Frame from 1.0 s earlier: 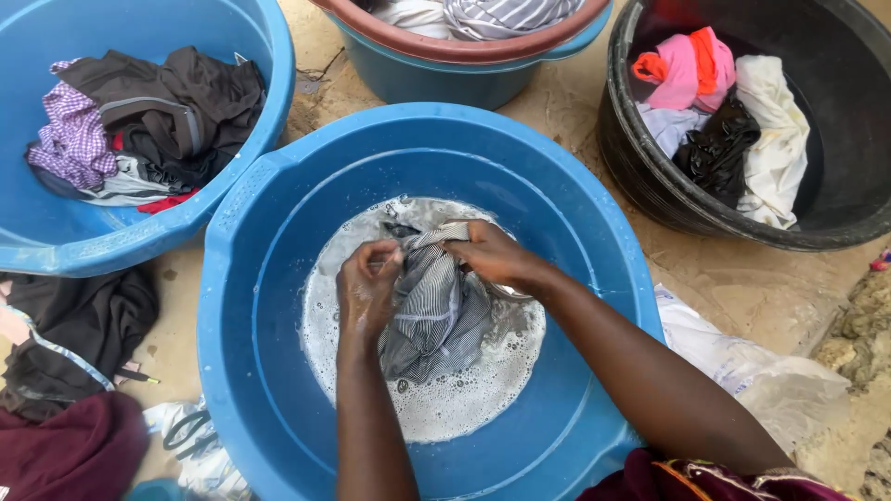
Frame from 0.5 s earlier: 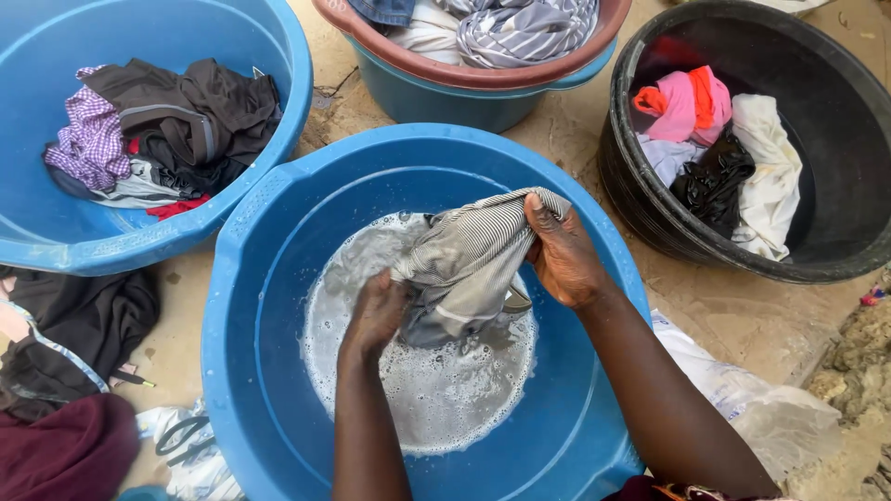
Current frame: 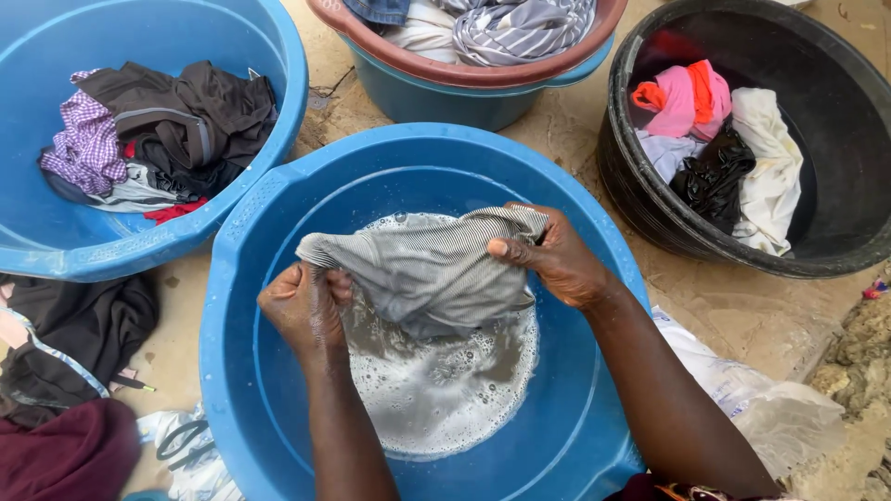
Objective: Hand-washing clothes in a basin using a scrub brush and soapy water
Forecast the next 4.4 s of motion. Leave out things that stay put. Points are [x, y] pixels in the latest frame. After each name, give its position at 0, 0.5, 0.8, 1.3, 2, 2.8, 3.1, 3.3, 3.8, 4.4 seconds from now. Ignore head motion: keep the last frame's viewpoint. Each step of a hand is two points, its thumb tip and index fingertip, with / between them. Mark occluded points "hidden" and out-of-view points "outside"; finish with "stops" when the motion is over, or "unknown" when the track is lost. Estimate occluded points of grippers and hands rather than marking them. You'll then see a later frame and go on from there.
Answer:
grey striped garment: [429, 271] [415, 274] [382, 299] [398, 282] [416, 299] [396, 269] [386, 285] [391, 289] [390, 290] [384, 275]
scrub brush: [478, 262] [478, 262] [478, 262] [478, 262] [478, 262] [478, 262] [488, 278] [476, 269] [475, 265] [437, 367]
left hand: [315, 238]/[330, 280] [275, 268]/[306, 272] [301, 234]/[327, 234] [310, 230]/[316, 230] [395, 274]/[378, 289] [310, 254]/[318, 231] [370, 291]/[369, 279] [354, 291]/[361, 285] [363, 264]/[352, 272] [326, 304]/[356, 302]
right hand: [491, 239]/[491, 237] [527, 190]/[528, 205] [458, 249]/[464, 202] [447, 252]/[433, 251] [443, 269]/[437, 264] [459, 288]/[452, 293] [476, 259]/[481, 247] [471, 282]/[479, 245] [471, 285]/[484, 242] [411, 355]/[390, 294]

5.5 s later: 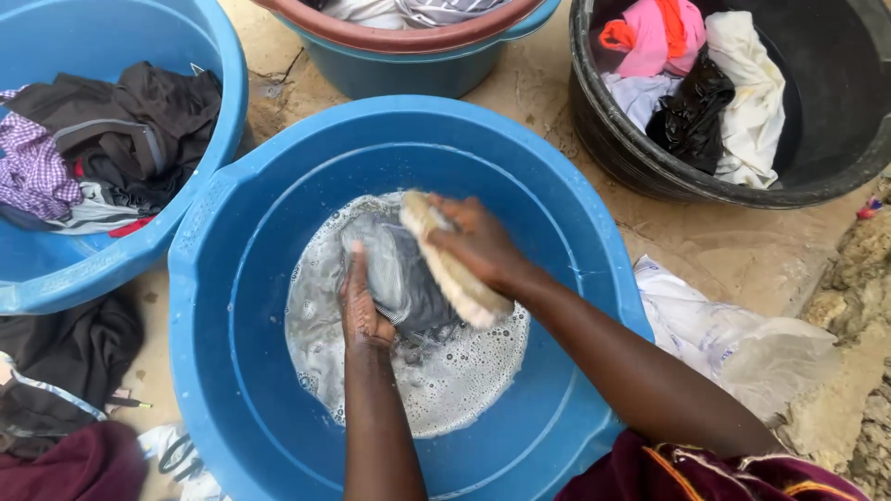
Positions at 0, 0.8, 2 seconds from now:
grey striped garment: [400, 276] [397, 273] [410, 300]
scrub brush: [452, 262] [445, 360] [403, 227]
left hand: [341, 253]/[361, 251] [332, 254]/[366, 245] [395, 254]/[413, 249]
right hand: [421, 239]/[419, 199] [427, 367]/[396, 321] [359, 218]/[375, 187]

